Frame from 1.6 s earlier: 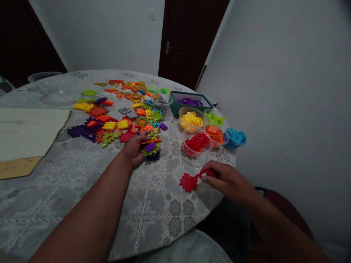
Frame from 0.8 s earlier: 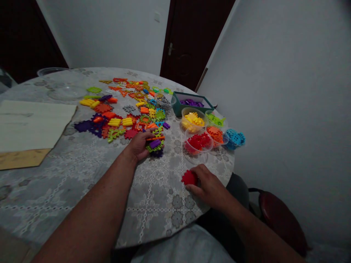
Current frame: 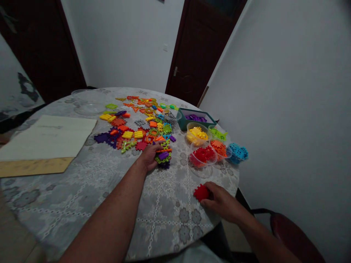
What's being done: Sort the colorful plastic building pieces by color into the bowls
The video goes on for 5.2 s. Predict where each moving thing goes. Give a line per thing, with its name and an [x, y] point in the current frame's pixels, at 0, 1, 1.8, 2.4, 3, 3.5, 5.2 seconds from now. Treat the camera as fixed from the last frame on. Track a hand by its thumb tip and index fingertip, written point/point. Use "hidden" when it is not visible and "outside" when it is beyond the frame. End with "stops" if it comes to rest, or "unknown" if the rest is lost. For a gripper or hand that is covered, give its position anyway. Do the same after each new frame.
red gear piece: [201, 193] [210, 194] hidden hidden hidden hidden hidden
bunch of green, orange and purple pieces: [163, 156] [163, 157] [163, 156] [162, 157] [160, 155] [164, 154] [173, 151]
right hand: [204, 201]/[204, 196] [208, 197]/[209, 196] [192, 161]/[188, 161] [179, 169]/[174, 166] [168, 161]/[164, 152] [171, 160]/[166, 154] [176, 163]/[173, 160]

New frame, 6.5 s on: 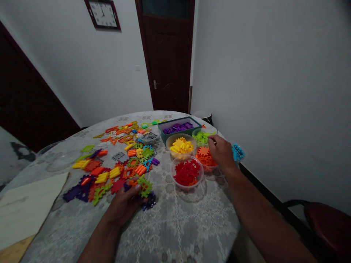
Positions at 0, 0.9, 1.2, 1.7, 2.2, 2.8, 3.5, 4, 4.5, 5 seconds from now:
bunch of green, orange and purple pieces: [140, 188] [140, 190] [137, 187] [135, 189] [138, 188] [142, 193] [141, 191] [142, 190] [140, 197] [136, 194]
lime green gear piece: [145, 186] [147, 188] [145, 189] [193, 138] hidden hidden hidden hidden hidden hidden
small lime green piece: hidden hidden hidden [138, 180] [145, 181] [151, 187] [201, 133] hidden hidden hidden
orange flat piece: hidden hidden hidden [140, 188] [142, 191] [145, 195] [145, 190] [148, 190] [178, 160] [197, 163]
left hand: [142, 188]/[139, 181] [142, 188]/[141, 182] [140, 186]/[137, 181] [139, 186]/[138, 181] [144, 186]/[142, 178] [150, 192]/[150, 183] [146, 190]/[147, 174] [147, 188]/[148, 172] [135, 179]/[147, 174] [126, 177]/[147, 175]
right hand: [210, 140]/[206, 139] [153, 193]/[148, 184] [152, 193]/[147, 185] [197, 143]/[195, 137] [186, 153]/[181, 150] [156, 191]/[151, 180] [207, 135]/[206, 131] [157, 197]/[151, 188] [185, 170]/[181, 165] [195, 166]/[191, 161]

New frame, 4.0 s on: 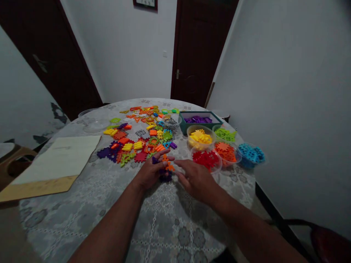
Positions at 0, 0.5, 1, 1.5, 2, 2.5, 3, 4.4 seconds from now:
orange flat piece: [168, 165] [203, 144] [219, 152] hidden hidden hidden hidden hidden
small purple piece: hidden hidden hidden hidden [157, 164] [173, 141] [186, 122] hidden
bunch of mixed-color pieces: hidden hidden hidden hidden hidden hidden [113, 142] [119, 144]
left hand: [170, 163]/[169, 150] [160, 152]/[169, 152] [151, 149]/[168, 152] [157, 150]/[169, 154] [153, 149]/[168, 159] [168, 163]/[173, 158] [166, 163]/[170, 156] [131, 127]/[121, 122]
right hand: [179, 171]/[174, 163] [209, 155]/[204, 150] [217, 154]/[213, 149] [166, 174]/[160, 172] [198, 119]/[197, 116] [169, 168]/[152, 169] [188, 126]/[187, 125] [158, 184]/[150, 181]

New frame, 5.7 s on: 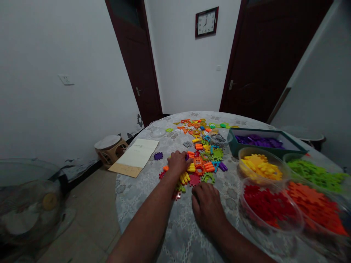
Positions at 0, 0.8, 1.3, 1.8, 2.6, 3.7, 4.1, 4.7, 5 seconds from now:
bunch of mixed-color pieces: [181, 174] [197, 184] [198, 184] [188, 176] [194, 175] [208, 186] [197, 179] [195, 179] [194, 178]
yellow ridged block: hidden hidden hidden [210, 173] [241, 157] hidden hidden hidden hidden
purple open-frame piece: hidden hidden hidden hidden hidden [220, 177] [262, 136] hidden hidden
yellow ridged block: hidden hidden hidden [187, 181] [191, 185] [194, 187] stops
left hand: [193, 159]/[187, 155] [210, 179]/[203, 173] [203, 174]/[205, 171] [191, 164]/[192, 161] [199, 163]/[198, 163] [212, 176]/[213, 180] [198, 161]/[202, 166] [194, 158]/[201, 164] [192, 156]/[199, 163]
right hand: [197, 196]/[193, 194] [201, 196]/[195, 188] [203, 187]/[198, 187] [208, 181]/[204, 178] [241, 168]/[238, 155] [230, 178]/[224, 173] [274, 142]/[271, 132] [206, 188]/[204, 178] [208, 185]/[208, 187]

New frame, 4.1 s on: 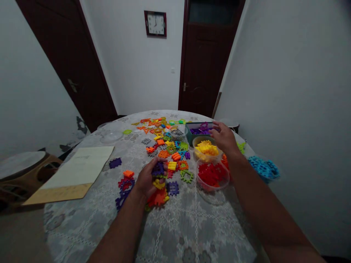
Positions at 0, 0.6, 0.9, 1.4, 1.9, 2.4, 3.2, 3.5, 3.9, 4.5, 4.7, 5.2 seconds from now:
bunch of mixed-color pieces: [159, 174] [158, 174] [158, 173] [158, 173] [160, 173] [163, 172] [162, 171] [167, 170] hidden hidden hidden hidden
lime green toothed piece: hidden hidden [168, 172] [169, 166] [207, 143] hidden hidden hidden hidden hidden hidden hidden
yellow ridged block: [159, 184] [160, 184] [159, 184] [159, 183] [160, 184] [163, 184] [165, 181] [170, 184] [205, 145] hidden hidden hidden
dark purple toothed piece: [159, 169] [156, 169] [156, 167] [157, 167] [160, 166] [162, 165] [161, 165] [167, 166] [167, 173] [173, 172] stops
left hand: [159, 158]/[164, 161] [155, 155]/[162, 160] [152, 154]/[160, 159] [152, 154]/[161, 157] [158, 160]/[166, 159] [158, 155]/[167, 160] [153, 156]/[165, 160] [163, 157]/[169, 160] [172, 162]/[170, 163] [176, 169]/[173, 162] stops
right hand: [212, 130]/[210, 124] [169, 180]/[166, 171] [170, 177]/[170, 178] [180, 168]/[177, 165] [215, 146]/[212, 142] [243, 147]/[240, 145] [171, 198]/[161, 188] [172, 197]/[166, 191] [209, 155]/[202, 149] [244, 149]/[237, 143] [238, 151]/[234, 146] [237, 150]/[234, 145]

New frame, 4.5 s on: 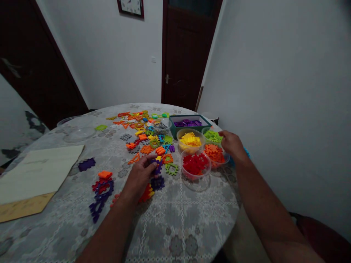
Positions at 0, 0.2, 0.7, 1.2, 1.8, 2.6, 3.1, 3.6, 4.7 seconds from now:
dark purple toothed piece: [157, 167] [158, 168] [158, 167] [160, 163] [168, 169] hidden hidden hidden hidden
orange ridged block: [105, 175] [105, 175] [105, 175] [105, 175] [105, 175] [105, 175] [105, 175] [110, 178] [137, 175]
left hand: [160, 164]/[157, 157] [160, 164]/[157, 158] [161, 165]/[158, 158] [162, 167]/[160, 157] [167, 167]/[167, 158] [153, 161]/[154, 160] [137, 170]/[133, 158] [118, 184]/[115, 177] [117, 178]/[119, 178]
right hand: [223, 139]/[218, 134] [218, 141]/[214, 137] [217, 140]/[215, 136] [215, 140]/[209, 137] [174, 171]/[167, 170] [191, 169]/[187, 160] [187, 182]/[181, 174] [146, 213]/[145, 181] [141, 201]/[135, 185]

